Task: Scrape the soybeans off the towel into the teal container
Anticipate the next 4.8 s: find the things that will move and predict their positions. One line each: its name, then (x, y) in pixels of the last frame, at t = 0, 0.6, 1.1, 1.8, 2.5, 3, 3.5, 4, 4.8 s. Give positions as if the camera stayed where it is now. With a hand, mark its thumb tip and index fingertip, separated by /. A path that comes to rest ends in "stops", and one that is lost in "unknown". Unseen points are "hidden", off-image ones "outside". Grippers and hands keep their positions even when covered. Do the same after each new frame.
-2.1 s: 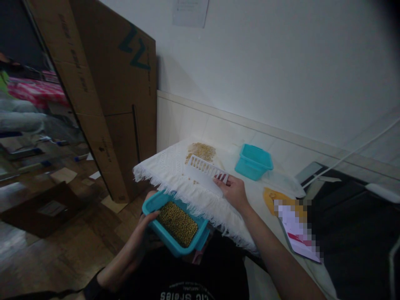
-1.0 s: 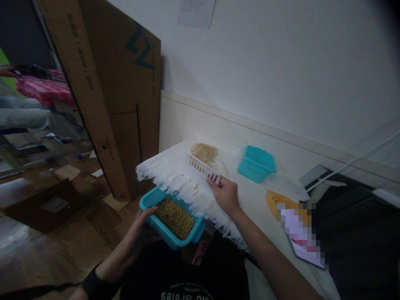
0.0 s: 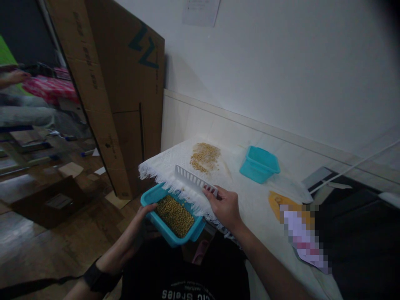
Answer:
teal container holding soybeans: (173, 217) (173, 217) (174, 219) (174, 220) (176, 221) (177, 221) (177, 222) (179, 222) (178, 225)
white slotted plastic scraper: (196, 183) (215, 174) (228, 176) (237, 160) (230, 165) (223, 166) (224, 165) (228, 170) (229, 176)
left hand: (158, 203)/(156, 205) (159, 209)/(157, 209) (161, 210)/(159, 208) (161, 208)/(160, 207) (164, 209)/(164, 209) stops
right hand: (203, 190)/(201, 194) (221, 179)/(221, 180) (233, 177)/(236, 178) (244, 163)/(243, 164) (234, 169)/(233, 175) (229, 170)/(231, 177) (229, 170)/(232, 178) (236, 172)/(238, 179) (239, 180)/(240, 188)

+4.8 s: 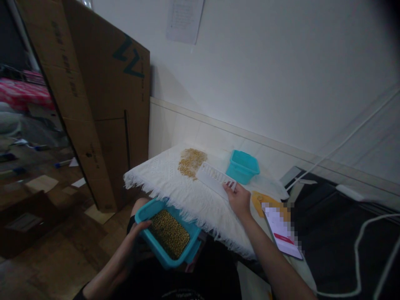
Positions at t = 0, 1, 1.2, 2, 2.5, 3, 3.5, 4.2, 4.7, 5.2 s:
white slotted plastic scraper: (216, 180) (214, 179) (215, 180) (213, 181) (214, 183) (213, 185) (213, 186) (210, 185) (205, 187) (200, 196)
right hand: (224, 183)/(226, 191) (223, 183)/(224, 190) (223, 183)/(224, 190) (222, 185)/(224, 191) (222, 186)/(224, 193) (222, 186)/(225, 193) (221, 187)/(225, 194) (217, 188)/(219, 193) (212, 190)/(213, 193) (209, 201)/(208, 206)

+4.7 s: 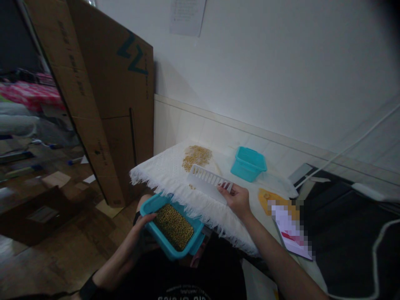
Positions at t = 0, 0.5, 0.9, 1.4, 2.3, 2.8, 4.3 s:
white slotted plastic scraper: (209, 183) (204, 192) (209, 170) (209, 172) (213, 175) (213, 177) (205, 180)
right hand: (217, 187)/(217, 190) (213, 198)/(212, 202) (217, 174)/(220, 184) (217, 174)/(219, 180) (221, 175)/(223, 181) (221, 176)/(223, 181) (212, 181)/(215, 182)

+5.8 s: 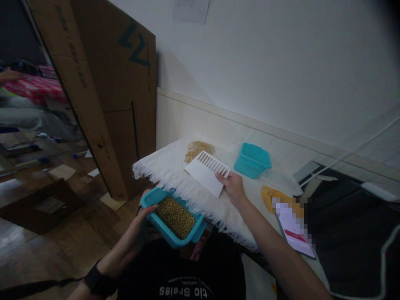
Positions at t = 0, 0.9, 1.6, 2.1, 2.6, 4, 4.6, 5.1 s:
teal container holding soybeans: (173, 217) (163, 209) (160, 206) (163, 209) (164, 209) (160, 205) stops
white slotted plastic scraper: (207, 173) (205, 173) (186, 180) (209, 164) (206, 165) (199, 172) (191, 175) (198, 166)
left hand: (158, 204)/(158, 204) (149, 198)/(147, 202) (145, 194)/(145, 197) (149, 198)/(149, 200) (150, 198)/(150, 200) (145, 195)/(145, 198) stops
right hand: (213, 174)/(216, 174) (211, 174)/(214, 174) (194, 179)/(196, 180) (213, 163)/(217, 165) (210, 165)/(213, 167) (204, 171)/(209, 171) (199, 175)/(202, 174) (205, 167)/(209, 167)

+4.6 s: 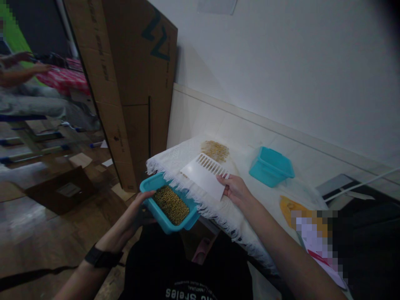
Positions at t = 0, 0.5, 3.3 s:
white slotted plastic scraper: (205, 176) (214, 167) (221, 164)
pile of loose soybeans: (214, 150) (214, 150) (222, 158)
right hand: (213, 177)/(217, 176) (222, 170)/(225, 170) (230, 170)/(231, 176)

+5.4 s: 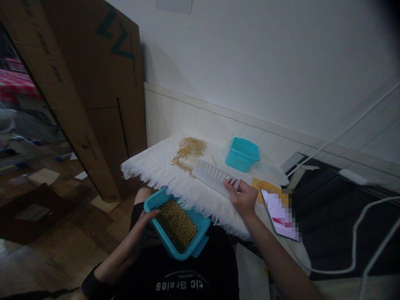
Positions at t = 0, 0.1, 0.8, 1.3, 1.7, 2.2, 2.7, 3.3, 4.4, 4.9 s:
teal container holding soybeans: hidden (176, 224) (172, 218) (174, 219) (173, 218) (173, 218) (172, 218) (172, 218) (171, 216) hidden
white slotted plastic scraper: (216, 178) (217, 177) (210, 180) (205, 198) (212, 175) (208, 175) (209, 176) (208, 178) (203, 188) (208, 171)
right hand: (224, 181)/(228, 189) (225, 181)/(229, 189) (219, 184)/(221, 189) (218, 200)/(216, 202) (221, 180)/(220, 182) (217, 180)/(217, 182) (217, 181)/(218, 183) (215, 183)/(216, 185) (213, 191)/(212, 194) (216, 175)/(217, 182)

